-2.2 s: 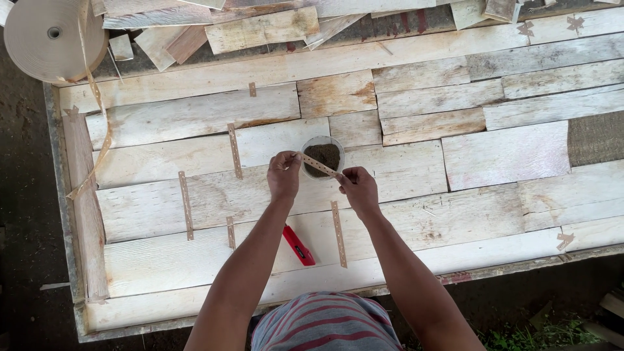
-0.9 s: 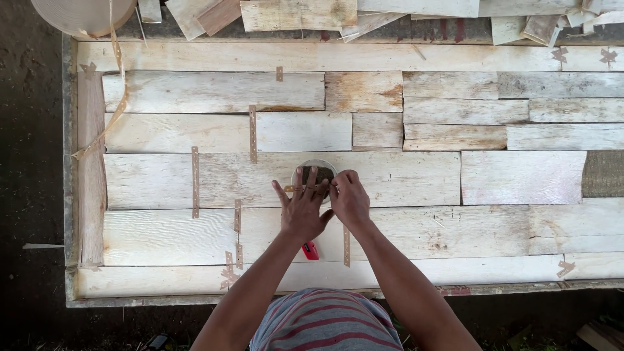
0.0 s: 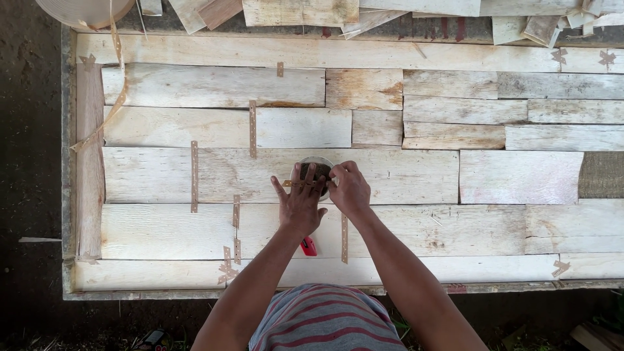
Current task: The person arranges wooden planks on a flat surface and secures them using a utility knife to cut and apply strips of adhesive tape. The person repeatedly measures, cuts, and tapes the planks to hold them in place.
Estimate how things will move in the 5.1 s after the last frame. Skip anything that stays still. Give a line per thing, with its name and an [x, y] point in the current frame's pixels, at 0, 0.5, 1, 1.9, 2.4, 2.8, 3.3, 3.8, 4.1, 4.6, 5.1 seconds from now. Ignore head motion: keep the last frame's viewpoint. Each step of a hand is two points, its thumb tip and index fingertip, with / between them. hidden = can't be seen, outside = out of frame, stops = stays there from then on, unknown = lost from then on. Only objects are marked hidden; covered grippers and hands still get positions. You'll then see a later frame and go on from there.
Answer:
short perforated brown tape strip: [305, 183] [300, 187] [305, 185] [343, 183] [409, 151] [403, 130] [406, 136] [397, 144] [383, 142] [379, 143] [386, 142]
left hand: [325, 210]/[321, 179] [321, 212]/[313, 180] [327, 216]/[318, 181] [328, 217]/[319, 181] [335, 148]/[344, 129] [345, 148]/[356, 131] [347, 148]/[358, 130] [353, 145]/[360, 130] [353, 146]/[358, 133] [356, 145]/[360, 132] [347, 145]/[360, 132]
right hand: [331, 183]/[333, 178] [326, 184]/[334, 173] [327, 189]/[331, 185] [363, 184]/[365, 183] [411, 159]/[409, 158] [408, 143]/[409, 138] [419, 152]/[419, 151] [413, 156]/[411, 156] [403, 153]/[401, 151] stops

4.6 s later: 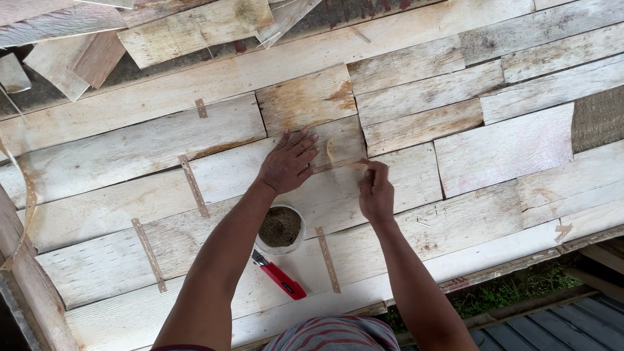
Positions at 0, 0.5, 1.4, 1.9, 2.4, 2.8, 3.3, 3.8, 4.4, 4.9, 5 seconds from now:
short perforated brown tape strip: [341, 163] [348, 159] [345, 159] [341, 155] [348, 150] [347, 146] [354, 78] [352, 80] stops
left hand: [317, 166]/[319, 150] [309, 167]/[319, 149] [312, 172]/[319, 155] [311, 172]/[321, 154] [312, 170]/[317, 153] [311, 157]/[311, 150] [302, 149]/[284, 117] [302, 149]/[283, 117] [302, 149]/[284, 116] [293, 142]/[285, 115] [281, 136]/[284, 114]
right hand: [369, 172]/[368, 167] [372, 169]/[372, 165] [369, 171]/[368, 167] [362, 168]/[365, 163] [363, 167]/[366, 162] [351, 164]/[355, 157] [358, 105]/[363, 88] [358, 109]/[362, 91] stops

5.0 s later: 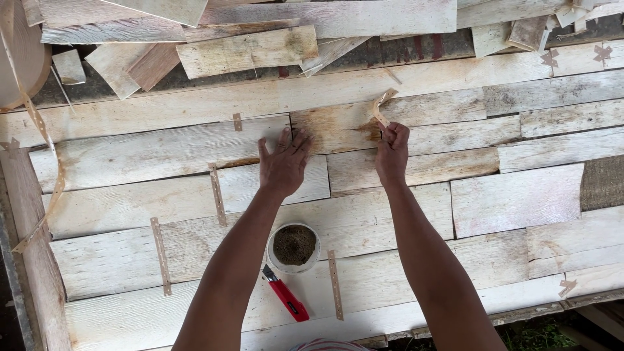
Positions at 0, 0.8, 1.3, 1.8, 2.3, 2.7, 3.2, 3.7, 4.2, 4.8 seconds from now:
short perforated brown tape strip: [378, 111] [374, 128] [331, 196] [331, 184] [329, 178] [329, 176] [327, 175] [327, 176] [326, 175] [326, 167]
left hand: [307, 156]/[312, 137] [324, 146]/[322, 146] [321, 167]/[322, 163] [328, 158]/[329, 154] [328, 156]/[328, 153] [327, 152]/[328, 151] stops
right hand: [382, 143]/[389, 127] [371, 158]/[381, 138] [343, 221]/[343, 218] [335, 224]/[333, 211] [332, 206]/[331, 208] [328, 201]/[330, 204] [326, 199]/[328, 205] [325, 201]/[328, 207] [329, 202]/[334, 179] [329, 200]/[326, 174]

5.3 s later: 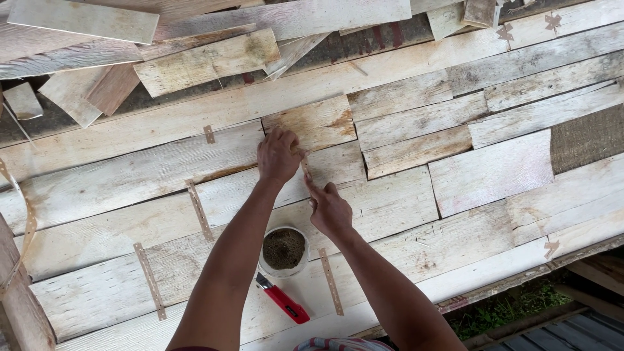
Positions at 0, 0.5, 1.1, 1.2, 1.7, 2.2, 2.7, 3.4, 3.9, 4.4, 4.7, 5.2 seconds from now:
short perforated brown tape strip: [305, 167] [309, 174] [308, 172] [309, 175] [310, 179] hidden hidden [309, 171] stops
left hand: [303, 152]/[296, 145] [307, 154]/[295, 146] [313, 179]/[306, 142] [315, 185]/[307, 143] [318, 200]/[305, 148] [334, 207]/[317, 157] [354, 192]/[342, 161] [353, 194]/[341, 162] [310, 177]/[302, 153] [299, 178]/[297, 156] [298, 179]/[297, 156] [314, 187]/[309, 153]
right hand: [312, 202]/[306, 176] [314, 204]/[308, 183] [316, 207]/[310, 188] [317, 209]/[310, 192] [322, 218]/[321, 204] [350, 208]/[354, 186] [351, 208]/[362, 182] [344, 201]/[352, 172] [310, 196]/[319, 163] [299, 201]/[307, 165] [298, 210]/[308, 175] [306, 220]/[312, 188]

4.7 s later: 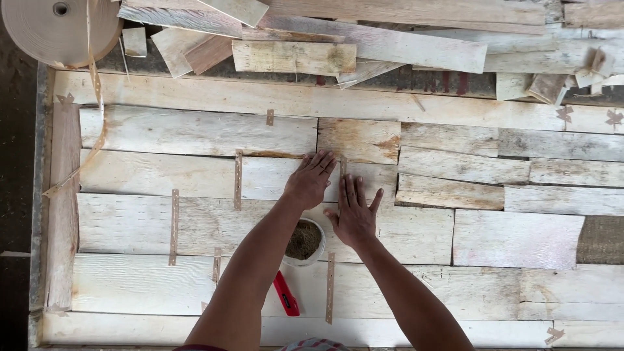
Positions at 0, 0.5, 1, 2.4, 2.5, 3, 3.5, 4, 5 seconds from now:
loose tail of the tape roll: [101, 112] [101, 112] [101, 112] [101, 112] [101, 112] [101, 112] [101, 112] [96, 67] [110, 45]
red utility knife: [285, 292] [285, 292] [285, 292] [281, 281] stops
left hand: [331, 181]/[336, 161] [343, 194]/[349, 161] [348, 190]/[349, 166] [260, 271]/[262, 259] [261, 278]/[262, 265] [160, 245]/[161, 233] [97, 155]/[87, 142] [90, 98]/[91, 89] [150, 122]/[146, 121]
right hand: [322, 208]/[341, 181] [326, 220]/[341, 194] [326, 228]/[340, 195] [272, 302]/[287, 278] [268, 304]/[280, 279] [197, 258]/[210, 246] [106, 165]/[123, 160] [100, 97]/[121, 95] [161, 128]/[162, 128]

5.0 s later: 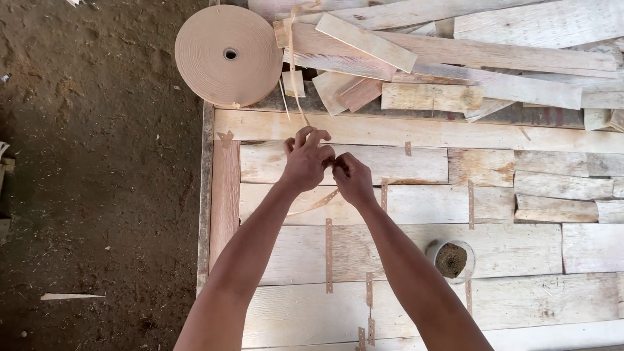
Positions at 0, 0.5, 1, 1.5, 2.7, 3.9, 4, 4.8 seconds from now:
long perforated brown tape strip: [317, 204] [323, 230] [344, 271] [411, 317] [474, 323] [470, 271] [471, 268] [466, 270]
loose tail of the tape roll: [295, 93] [295, 114] [302, 135] [307, 137] stops
left hand: [332, 162]/[328, 161] [306, 186]/[319, 160] [346, 236]/[334, 209] [405, 253]/[398, 248] [452, 257]/[446, 257] [478, 273]/[484, 260] [468, 293]/[478, 273] [468, 303]/[468, 269]
right hand: [336, 167]/[335, 166] [349, 199]/[346, 200] [377, 239]/[373, 239] [428, 269]/[424, 265] [469, 295]/[465, 283] [479, 289]/[473, 290] [482, 287]/[479, 289] [469, 282]/[464, 288]

